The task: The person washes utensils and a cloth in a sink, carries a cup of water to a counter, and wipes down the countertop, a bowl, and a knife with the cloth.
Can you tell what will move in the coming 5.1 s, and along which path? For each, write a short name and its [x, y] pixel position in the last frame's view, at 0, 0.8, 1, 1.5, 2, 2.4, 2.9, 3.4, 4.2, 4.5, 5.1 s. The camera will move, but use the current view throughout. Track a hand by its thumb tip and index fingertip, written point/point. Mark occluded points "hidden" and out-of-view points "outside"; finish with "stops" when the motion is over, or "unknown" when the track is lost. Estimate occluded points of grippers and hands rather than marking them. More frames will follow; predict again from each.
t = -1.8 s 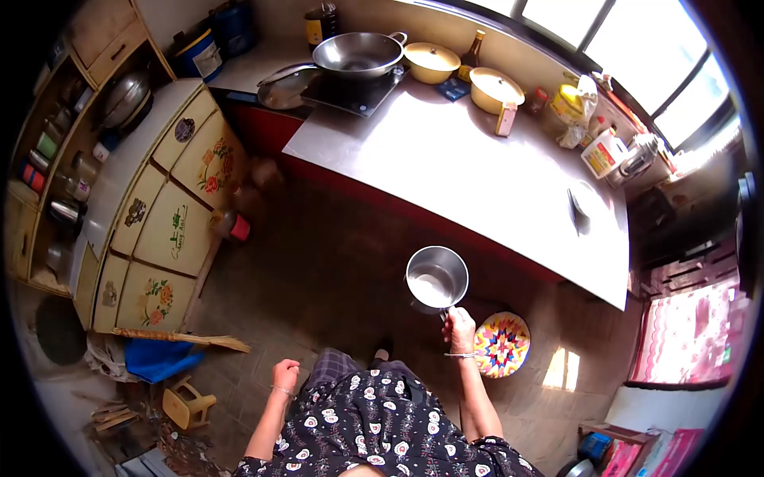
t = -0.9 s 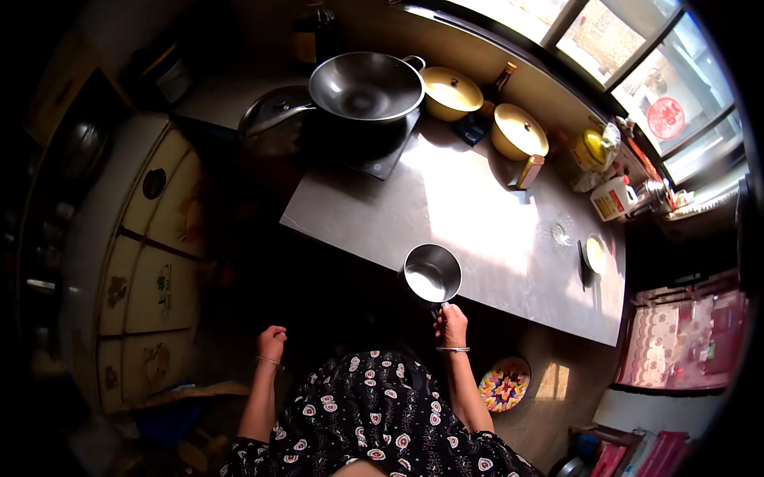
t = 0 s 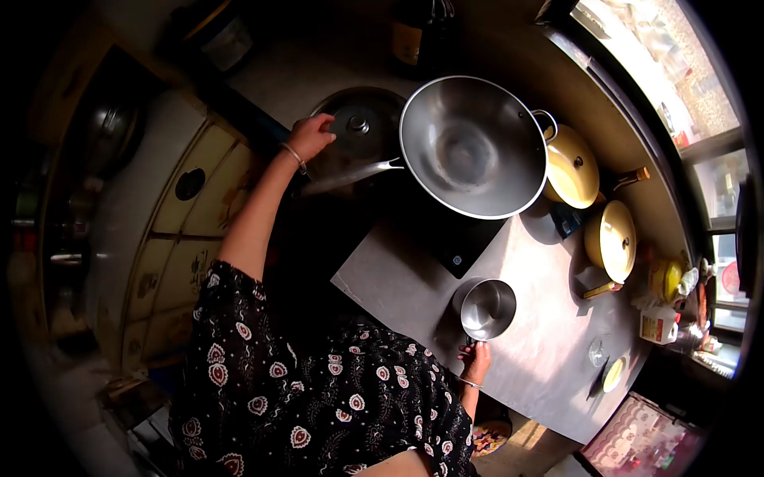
steel cup with handle: [487, 310] [487, 305] [488, 303] [489, 302] [490, 304] [490, 309] [498, 309] [505, 373] [518, 440] [539, 431] [573, 404]
steel wok lid: [357, 135] [331, 119] [303, 96] [270, 64] [453, 144] [471, 153] [482, 156] [488, 136] stops
left hand: [335, 139]/[333, 121] [323, 94]/[322, 84] [274, 68]/[273, 62] [260, 61]/[268, 51] [469, 102]/[472, 96] [491, 131]/[500, 123] [508, 140]/[522, 126] [486, 323]/[508, 309] [457, 334]/[490, 309] [456, 335]/[492, 309] [475, 332]/[496, 305]
right hand: [481, 340]/[475, 341] [475, 338]/[469, 338] [476, 336]/[470, 336] [477, 336]/[471, 335] [477, 337]/[469, 338] [472, 342]/[465, 340] [477, 342]/[468, 344] [474, 392]/[465, 392] [490, 450]/[483, 447] [513, 442]/[506, 441] [551, 417]/[545, 417]

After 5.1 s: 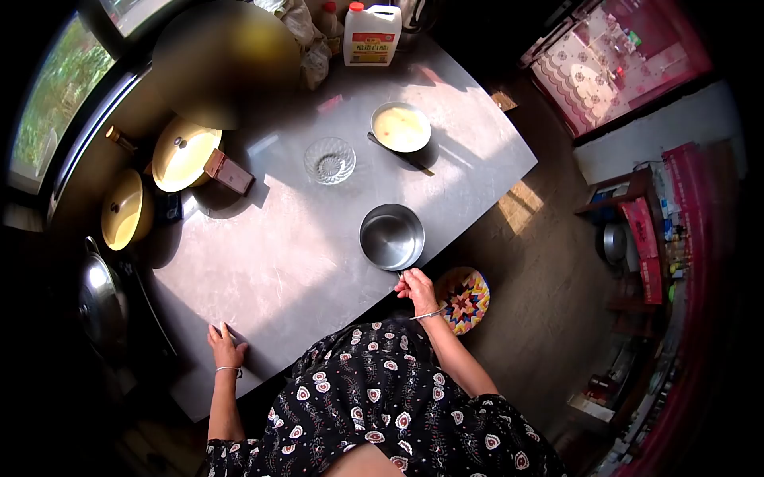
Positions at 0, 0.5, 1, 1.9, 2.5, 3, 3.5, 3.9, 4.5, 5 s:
steel cup with handle: [392, 237] [381, 196] [389, 201] stops
white bowl of yellow egg custard: [401, 128] [401, 128] [401, 126] [350, 110] stops
steel thermos flask: [414, 14] [414, 14] [414, 14] [414, 14] outside [449, 42] [495, 122] [511, 162] [490, 191] [473, 213]
cork thermos stopper: hidden hidden hidden hidden outside outside [545, 80] [567, 125] [516, 125] [462, 141]
left hand: [245, 348]/[222, 322] [316, 274]/[290, 245] [314, 277]/[290, 246] [315, 271]/[291, 240] [314, 274]/[291, 243] [312, 276]/[291, 244] [311, 276]/[292, 245] [318, 220]/[305, 200] [527, 136]/[512, 105] [458, 162]/[455, 143]
right hand: [407, 271]/[402, 279] [409, 217]/[404, 224] [425, 142]/[423, 140] [425, 60]/[424, 63] outside/[426, 9] [474, 50]/[469, 61] [526, 149]/[518, 159] [537, 190]/[535, 198] [535, 204]/[545, 217] [514, 216]/[530, 224]

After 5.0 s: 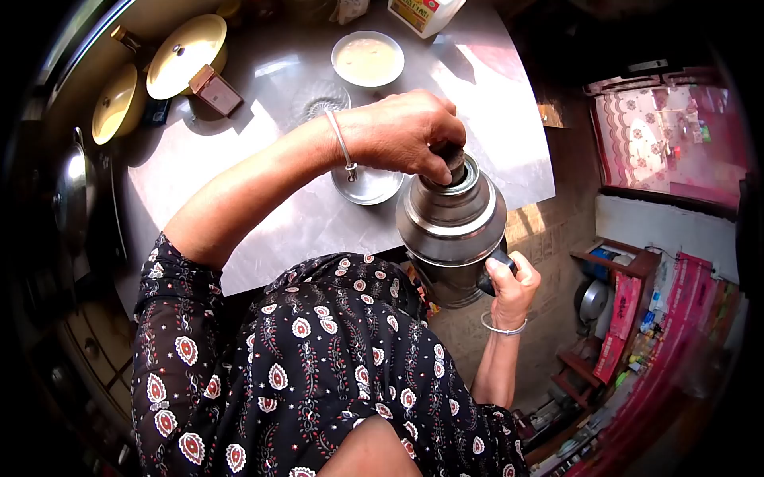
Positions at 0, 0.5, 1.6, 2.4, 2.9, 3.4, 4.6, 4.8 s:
steel thermos flask: [451, 229] [431, 236] [432, 237] [430, 236] [445, 209] [477, 163] [562, 94] [559, 109]
cork thermos stopper: [449, 159] [369, 117] [332, 112] [335, 123] [404, 121] [466, 85] [603, 81] [613, 106]
left hand: [441, 177]/[452, 149] [374, 136]/[378, 104] [343, 130]/[347, 102] [350, 143]/[352, 117] [407, 142]/[415, 113] [459, 110]/[460, 83] [516, 161]/[516, 95] [509, 180]/[511, 117]
right hand: [492, 261]/[506, 279] [470, 257]/[487, 276] [463, 252]/[479, 264] [460, 251]/[476, 264] [492, 244]/[505, 261] [521, 202]/[536, 223] [591, 165]/[585, 181] [587, 183]/[578, 187]

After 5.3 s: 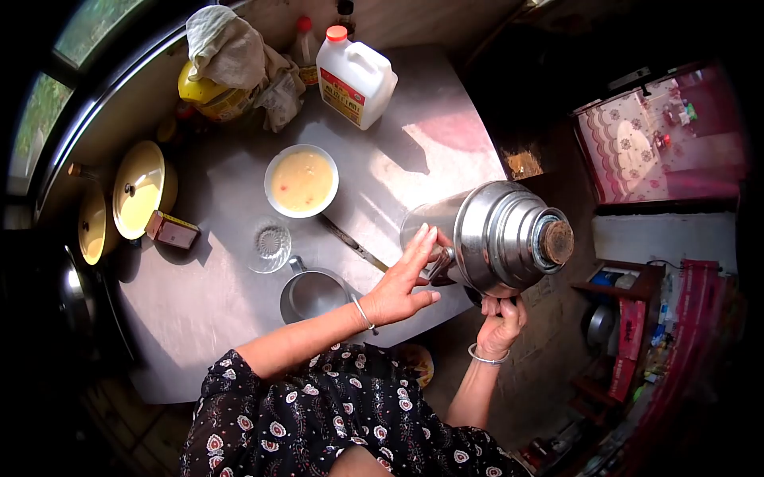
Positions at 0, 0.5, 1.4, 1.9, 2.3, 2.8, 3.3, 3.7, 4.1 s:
steel cup with handle: [316, 297] [316, 297] [316, 297] [319, 303] [314, 307] [278, 324] [260, 324] stops
steel thermos flask: [483, 241] [463, 90] [442, 12] [441, 19] stops
cork thermos stopper: [557, 241] [512, 39] hidden hidden hidden hidden hidden hidden hidden
small dark-handled knife: [356, 246] [356, 246] [356, 246] [356, 246] [356, 246] [356, 246] [356, 246] [367, 260] [372, 262]
left hand: [434, 296]/[434, 227] [381, 258]/[377, 204] [289, 307]/[281, 285] [295, 319]/[285, 305] [283, 315]/[284, 319] [252, 329]/[256, 331] [271, 313]/[267, 297] [348, 259]/[360, 249] [359, 277]/[357, 268]
right hand: [507, 298]/[501, 298] [495, 120]/[492, 136] [466, 24]/[462, 37] [463, 187]/[459, 189] [431, 339]/[428, 338] [398, 385]/[395, 383] [404, 401]/[400, 399] [400, 425]/[397, 424] [399, 419]/[395, 417]

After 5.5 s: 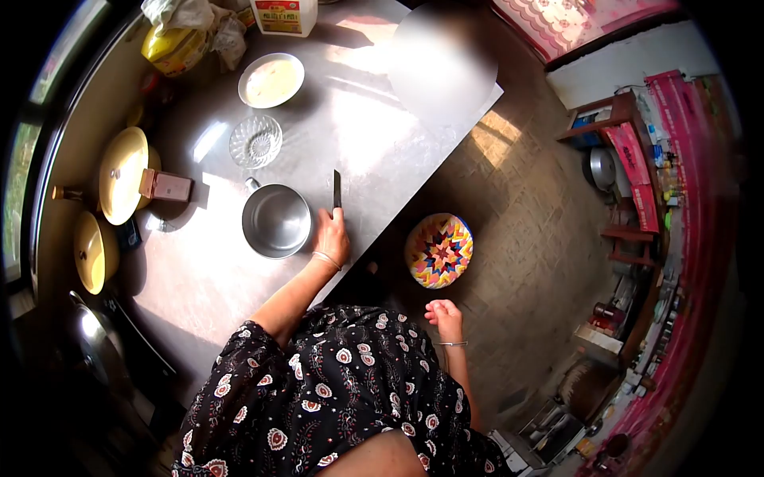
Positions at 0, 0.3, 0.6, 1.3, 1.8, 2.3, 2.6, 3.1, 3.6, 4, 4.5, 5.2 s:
left hand: [334, 229]/[338, 217] [341, 229]/[343, 213] [343, 227]/[344, 218] [453, 315]/[462, 309] [511, 327]/[517, 325] [526, 365]/[528, 364] [529, 383]/[532, 382] [553, 394]/[554, 394] [550, 410]/[552, 409] [552, 409]/[553, 406] [568, 416]/[569, 415] [572, 428]/[573, 428]
right hand: [436, 303]/[431, 303] [430, 316]/[426, 316] [446, 350]/[442, 349] [453, 414]/[449, 411] [488, 422]/[484, 419] [483, 442]/[480, 440] [496, 452]/[494, 449] [522, 450]/[522, 448] [514, 458]/[513, 457] [532, 457]/[531, 456] [541, 457]/[541, 456] [549, 463]/[548, 462]

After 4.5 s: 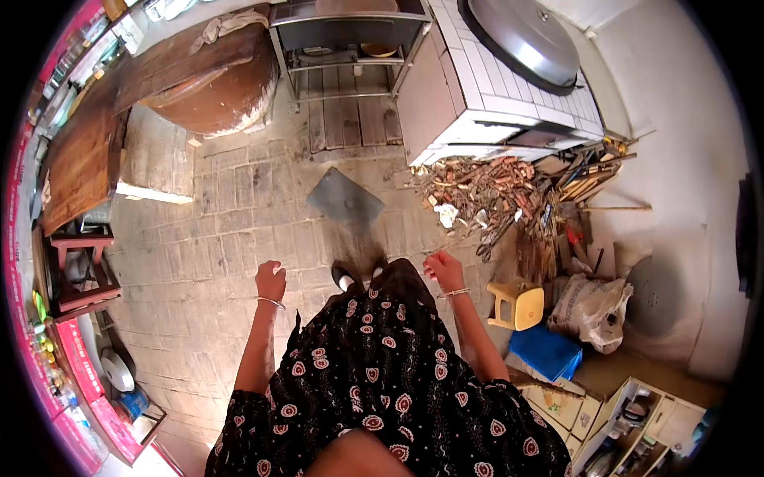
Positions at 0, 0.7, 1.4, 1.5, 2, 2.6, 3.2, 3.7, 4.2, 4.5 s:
gray-brown dishcloth: hidden outside outside outside outside [356, 7] [348, 10] [348, 20] [357, 10] [343, 14]
left hand: [282, 270]/[278, 265] [293, 130]/[290, 126] [317, 13]/[318, 9] [320, 9]/[321, 6] outside [340, 2]/[339, 12] [346, 6]/[346, 10] [339, 16]/[343, 25] [347, 3]/[349, 9] [336, 17]/[342, 22]
right hand: [430, 257]/[427, 261] [431, 85]/[429, 88] outside outside outside [368, 9]/outside [345, 7]/[349, 9] [347, 14]/[347, 18] [362, 6]/[366, 6] [342, 5]/[342, 9]

